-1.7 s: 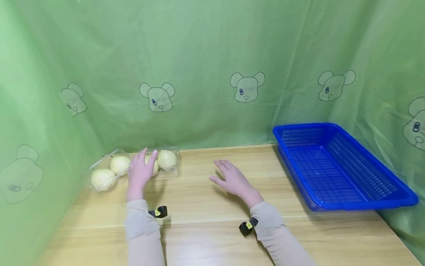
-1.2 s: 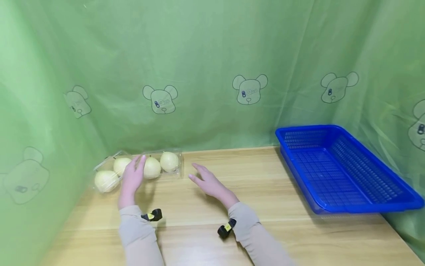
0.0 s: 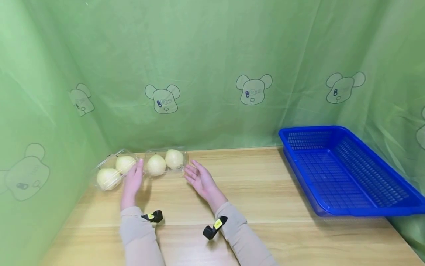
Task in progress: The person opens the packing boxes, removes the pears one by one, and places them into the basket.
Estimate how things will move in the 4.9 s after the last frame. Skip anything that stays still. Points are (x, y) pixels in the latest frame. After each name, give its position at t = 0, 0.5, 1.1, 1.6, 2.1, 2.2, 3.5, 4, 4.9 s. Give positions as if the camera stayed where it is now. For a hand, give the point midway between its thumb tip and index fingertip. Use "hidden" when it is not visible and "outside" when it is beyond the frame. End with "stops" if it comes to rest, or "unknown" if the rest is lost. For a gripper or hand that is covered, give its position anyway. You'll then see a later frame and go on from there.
clear plastic clamshell box: (165, 162) (176, 160) (189, 163) (199, 163) (206, 165) (209, 165) (217, 165) stops
pale yellow pear: (175, 159) (185, 158) (198, 160) (209, 161) (216, 163) (218, 163) (226, 164) stops
left hand: (152, 160) (162, 158) (176, 154) (186, 154) (193, 154) (194, 155) stops
right hand: (203, 160) (216, 159) (225, 161) (234, 161) (241, 161) (243, 160) (251, 160) (254, 149) (220, 164)

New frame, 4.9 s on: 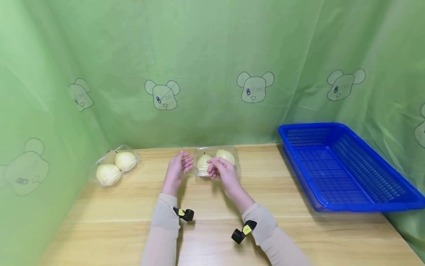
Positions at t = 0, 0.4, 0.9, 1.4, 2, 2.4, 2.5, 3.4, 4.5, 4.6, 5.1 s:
left hand: (197, 152) (196, 152) (196, 152) (195, 153) (198, 154) (204, 158) (204, 157) (207, 160) stops
right hand: (220, 161) (212, 176) (215, 177) (217, 175) (217, 177) stops

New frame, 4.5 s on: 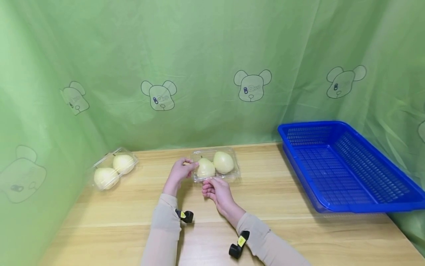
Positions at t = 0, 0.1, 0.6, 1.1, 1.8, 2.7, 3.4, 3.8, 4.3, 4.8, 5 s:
left hand: (207, 163) (207, 163) (207, 163) (207, 163) (208, 159) (205, 160) (205, 161) (215, 166) stops

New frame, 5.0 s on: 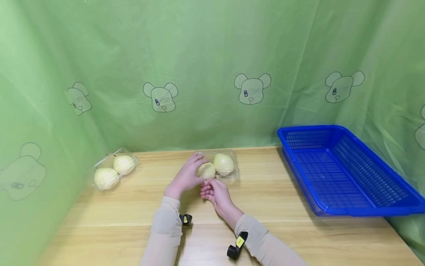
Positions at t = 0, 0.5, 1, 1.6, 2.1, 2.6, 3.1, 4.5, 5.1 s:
left hand: (216, 168) (214, 165) (216, 162) (210, 154) (208, 151) (205, 149) stops
right hand: (215, 180) (215, 180) (216, 180) (215, 181) (215, 182) (213, 185) (224, 170) (243, 162) (243, 164)

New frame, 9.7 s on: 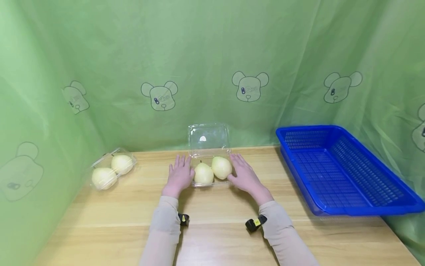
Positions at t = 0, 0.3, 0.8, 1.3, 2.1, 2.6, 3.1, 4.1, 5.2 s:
pale yellow pear: (222, 168) (222, 168) (219, 166) (219, 166) (218, 167) (219, 166) (219, 164) (227, 155) (241, 150)
right hand: (239, 163) (232, 162) (227, 164) (227, 166) (227, 167) (227, 166) (227, 164) (234, 155) (249, 149)

